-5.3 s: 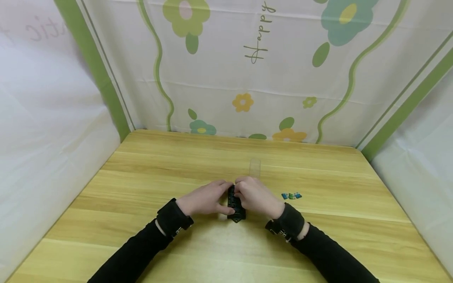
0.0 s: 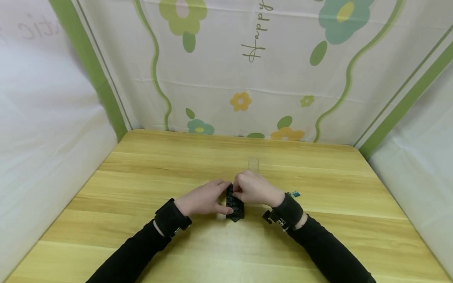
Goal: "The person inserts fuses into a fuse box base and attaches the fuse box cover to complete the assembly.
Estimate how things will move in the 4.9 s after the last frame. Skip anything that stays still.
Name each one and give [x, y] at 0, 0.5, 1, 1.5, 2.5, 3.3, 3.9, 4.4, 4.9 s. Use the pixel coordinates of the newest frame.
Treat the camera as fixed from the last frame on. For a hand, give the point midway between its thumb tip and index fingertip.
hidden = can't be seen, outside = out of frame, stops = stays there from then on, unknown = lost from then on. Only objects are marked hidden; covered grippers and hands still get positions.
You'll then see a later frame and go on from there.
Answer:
right hand: [235, 197] [239, 195] [235, 197] [239, 193] [236, 197] [237, 196] [246, 195] [259, 186] [270, 184]

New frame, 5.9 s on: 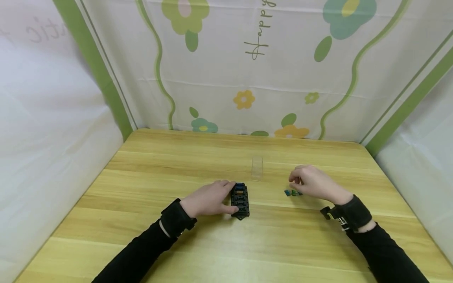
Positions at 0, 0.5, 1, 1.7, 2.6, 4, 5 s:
right hand: [291, 186] [299, 190] [302, 196] stops

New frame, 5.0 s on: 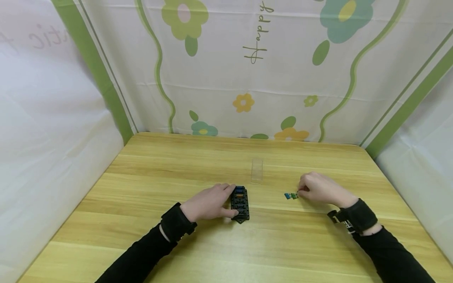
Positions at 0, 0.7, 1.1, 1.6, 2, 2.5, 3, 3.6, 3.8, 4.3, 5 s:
blue blade fuse: [298, 193] [298, 191] [298, 188] [297, 184] [296, 184] [293, 183] [290, 184] [286, 185] [282, 185] [277, 190] [270, 192]
right hand: [303, 196] [302, 193] [301, 190] [301, 187] [297, 185] [294, 184] [292, 186] [287, 188] [284, 189] [278, 193] [271, 196]

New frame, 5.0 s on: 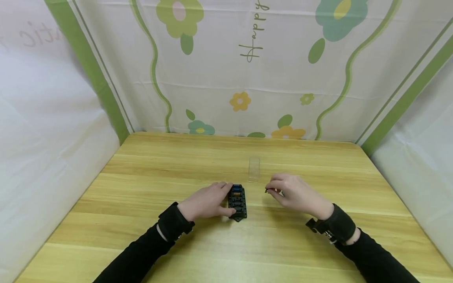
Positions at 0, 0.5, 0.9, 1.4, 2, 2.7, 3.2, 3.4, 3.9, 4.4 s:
blue blade fuse: [267, 190] [265, 190] [261, 192] [255, 193] [249, 195] [238, 196] hidden hidden hidden hidden
right hand: [268, 195] [266, 194] [262, 196] [256, 197] [249, 198] [239, 200] [237, 201] stops

